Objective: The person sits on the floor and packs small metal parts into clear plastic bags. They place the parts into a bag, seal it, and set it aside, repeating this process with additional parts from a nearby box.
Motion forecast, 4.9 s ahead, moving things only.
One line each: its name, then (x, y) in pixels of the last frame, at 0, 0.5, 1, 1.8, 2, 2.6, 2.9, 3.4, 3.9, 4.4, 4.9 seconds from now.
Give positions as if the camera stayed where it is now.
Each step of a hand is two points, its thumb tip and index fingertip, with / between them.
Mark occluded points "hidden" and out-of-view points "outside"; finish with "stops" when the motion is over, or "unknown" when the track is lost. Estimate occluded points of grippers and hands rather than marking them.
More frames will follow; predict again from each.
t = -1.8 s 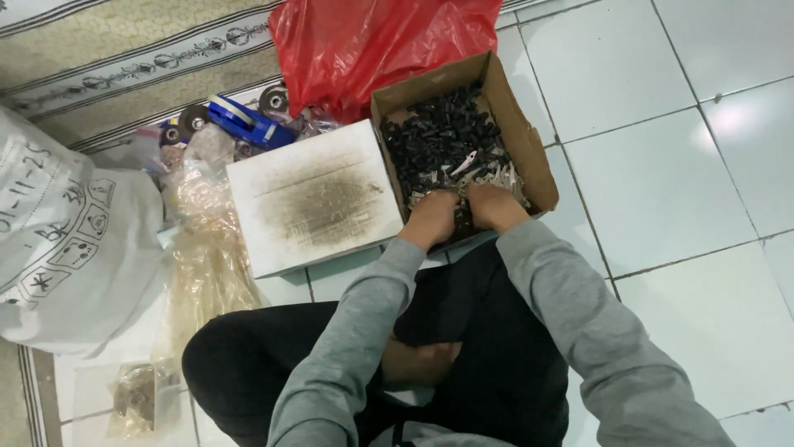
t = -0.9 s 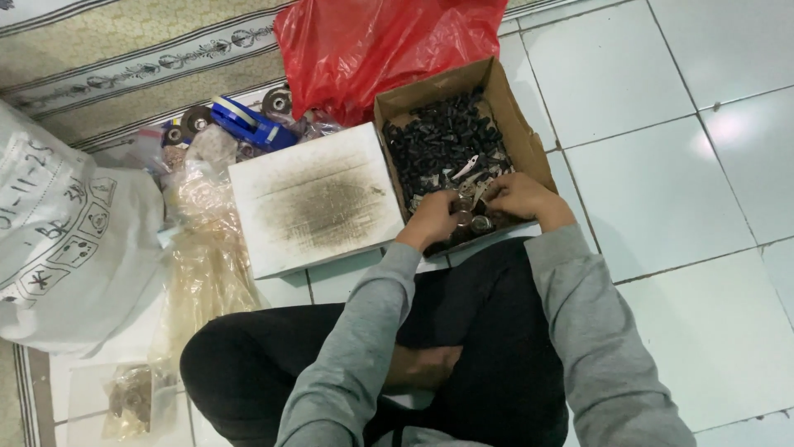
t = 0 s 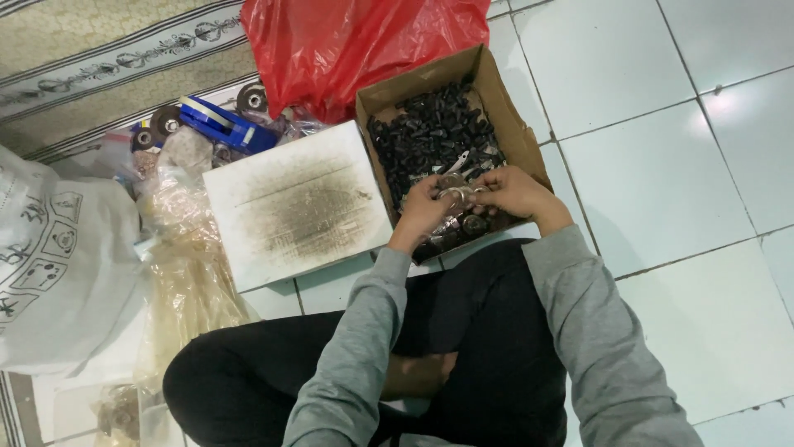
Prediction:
bunch of round silver metal parts: (457, 194) (370, 199) (310, 197) (300, 209) stops
bunch of round silver metal parts: hidden hidden hidden hidden hidden hidden hidden (453, 188) (435, 189) (447, 192) (438, 187)
left hand: (457, 192)/(454, 180) (371, 210)/(372, 182) (291, 224)/(290, 186) (354, 211)/(357, 192) (429, 210)/(436, 203) (451, 178)/(454, 178) (441, 175)/(443, 183) (458, 185)/(460, 179) (436, 186)/(442, 179) (453, 175)/(453, 182) (441, 188)/(442, 178)
right hand: (470, 200)/(469, 196) (383, 203)/(383, 190) (315, 213)/(314, 177) (465, 181)/(464, 168) (469, 208)/(465, 194) (476, 213)/(478, 210) (468, 215)/(474, 210) (478, 192)/(478, 187) (471, 210)/(464, 208) (457, 202)/(460, 193) (472, 214)/(472, 205)

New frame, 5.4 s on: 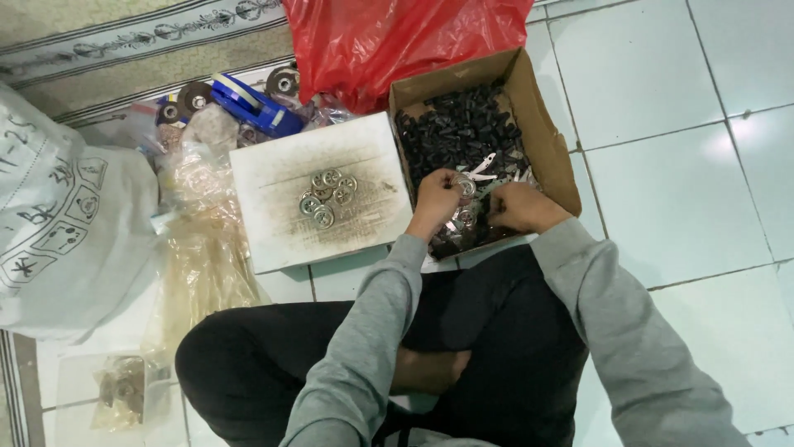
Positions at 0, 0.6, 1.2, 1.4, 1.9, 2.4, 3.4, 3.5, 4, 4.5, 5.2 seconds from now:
bunch of round silver metal parts: (463, 187) (462, 182) (326, 187) hidden hidden hidden hidden hidden hidden hidden hidden
small bunch of round silver metal parts: hidden hidden hidden hidden hidden hidden (489, 194) (497, 192) (433, 191) (345, 182) hidden
left hand: (465, 188)/(467, 180) (466, 188)/(460, 173) (332, 209)/(322, 190) (322, 205)/(307, 182) (318, 204)/(301, 174) (297, 218)/(295, 195) (479, 204)/(482, 197) (490, 202)/(493, 193) (416, 187)/(408, 173) (336, 194)/(320, 171) (204, 264)/(181, 264)
right hand: (489, 221)/(495, 211) (469, 184)/(466, 175) (341, 192)/(335, 181) (340, 190)/(330, 175) (350, 212)/(335, 174) (455, 172)/(447, 156) (494, 210)/(497, 203) (500, 204)/(503, 194) (444, 189)/(443, 183) (351, 181)/(348, 172) (348, 184)/(351, 171)

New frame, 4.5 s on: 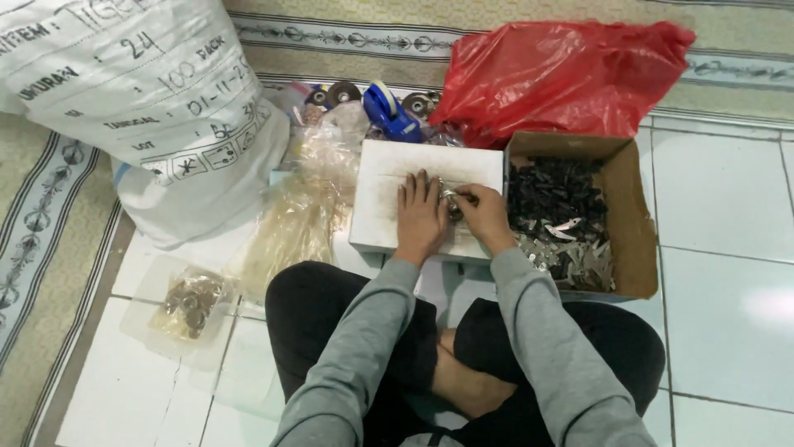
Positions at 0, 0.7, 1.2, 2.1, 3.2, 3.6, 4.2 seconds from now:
small clear plastic bag: hidden (297, 212) (244, 203) (422, 237) (434, 251) (415, 251) (455, 267)
left hand: (446, 201)/(438, 179) (299, 225)/(279, 217) (232, 223)/(243, 219) (361, 232)/(347, 220) (417, 289)/(419, 282) (425, 288)/(428, 291) (446, 293)/(442, 280)
right hand: (457, 196)/(455, 189) (457, 197)/(462, 188) (467, 199)/(473, 186) (472, 264)/(473, 270) (452, 289)/(445, 283) (449, 284)/(442, 267) (476, 285)/(487, 254)

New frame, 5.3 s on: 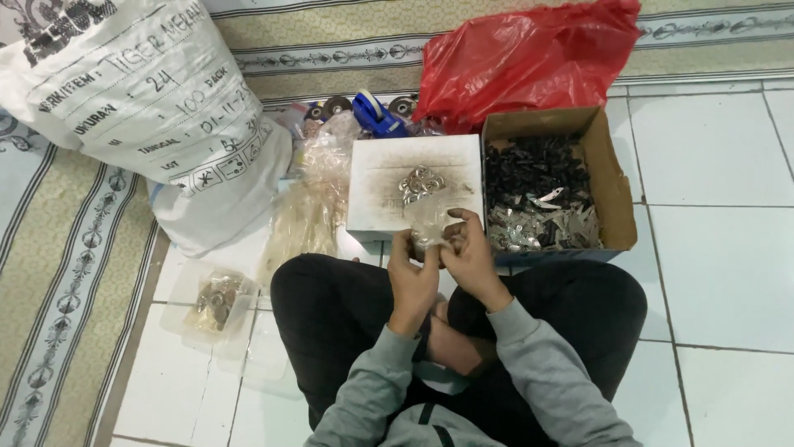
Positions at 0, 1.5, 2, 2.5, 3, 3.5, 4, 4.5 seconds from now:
bunch of round silver metal parts: (422, 185) (422, 185) (415, 199) (421, 191) (410, 176) (406, 196) (404, 190) (417, 189)
small clear plastic bag: (431, 220) (392, 179) (397, 179) (401, 178) (395, 173) (399, 172) (389, 175) (390, 174)
left hand: (430, 247)/(423, 233) (379, 186)/(379, 171) (387, 177)/(386, 180) (388, 182)/(390, 179) (392, 182)/(392, 178) (386, 177)/(387, 175) (380, 183)/(382, 178) (379, 181)/(381, 177)
right hand: (446, 249)/(451, 212) (423, 217)/(432, 187) (433, 204)/(424, 187) (434, 188)/(435, 174) (417, 174)/(421, 161) (422, 162)/(419, 148) (411, 207)/(411, 182) (429, 188)/(419, 174)

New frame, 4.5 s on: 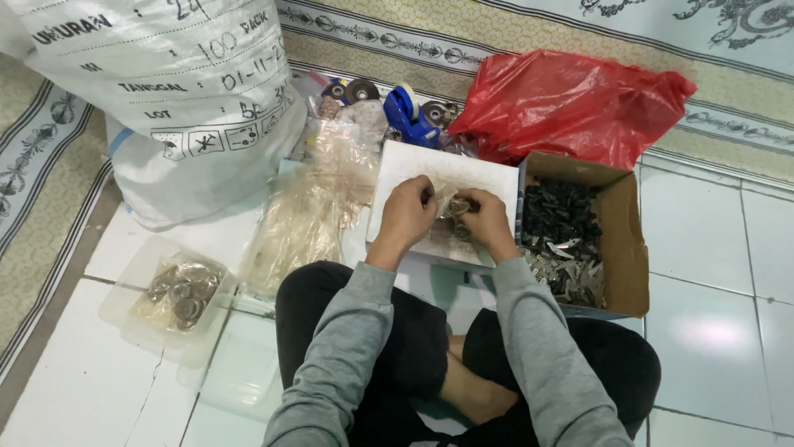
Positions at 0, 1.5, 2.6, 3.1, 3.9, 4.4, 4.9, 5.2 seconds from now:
bunch of round silver metal parts: (458, 214) (451, 212) (446, 199) (442, 199) (445, 215) (451, 206) (443, 204) (437, 205)
small clear plastic bag: (444, 196) (438, 187) (440, 185) (432, 181) (427, 181) (433, 165) (439, 196) (437, 201)
left hand: (431, 200)/(432, 196) (428, 190)/(426, 185) (433, 191)/(433, 186) (427, 184)/(425, 181) (420, 185)/(410, 181) (415, 167)/(412, 160) (424, 192)/(420, 185) (428, 191)/(426, 186)
right hand: (463, 213)/(455, 195) (445, 231)/(455, 204) (449, 185)/(457, 184) (443, 182)/(445, 179) (442, 178)/(440, 172) (457, 210)/(476, 190) (437, 209)/(444, 194) (444, 205)/(446, 191)

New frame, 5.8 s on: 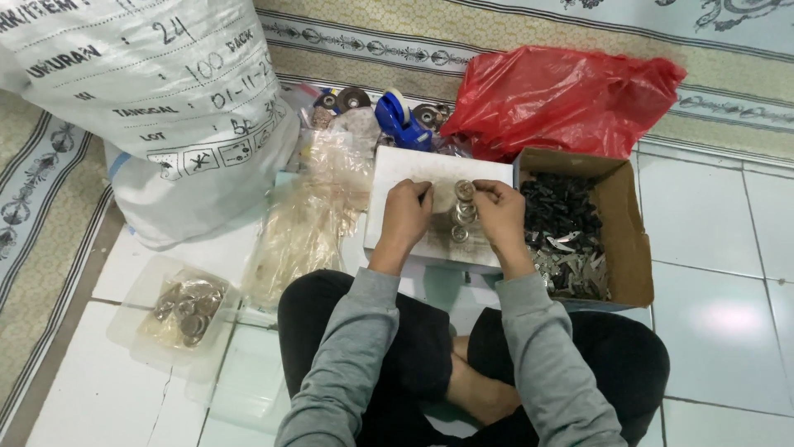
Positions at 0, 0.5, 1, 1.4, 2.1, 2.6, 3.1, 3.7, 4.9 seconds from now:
bunch of round silver metal parts: (464, 206) (456, 219) (452, 220) (451, 216) (434, 206) (444, 204) (437, 208) (446, 215) (457, 228)
small clear plastic bag: (440, 201) (443, 200) (432, 181) (434, 191) (429, 186) (434, 188) (437, 203) (444, 211) (455, 223)
left hand: (428, 191)/(429, 186) (437, 199)/(438, 187) (414, 171)/(418, 162) (414, 183)/(416, 175) (410, 180)/(412, 173) (415, 183)/(417, 177) (425, 190)/(428, 184) (424, 198)/(423, 187) (439, 217)/(424, 201)
right hand: (474, 194)/(473, 184) (455, 184)/(459, 176) (475, 204)/(470, 185) (458, 230)/(461, 219) (439, 206)/(441, 198) (443, 210)/(450, 198) (447, 194)/(448, 181) (460, 233)/(460, 226) (471, 246)/(468, 233)

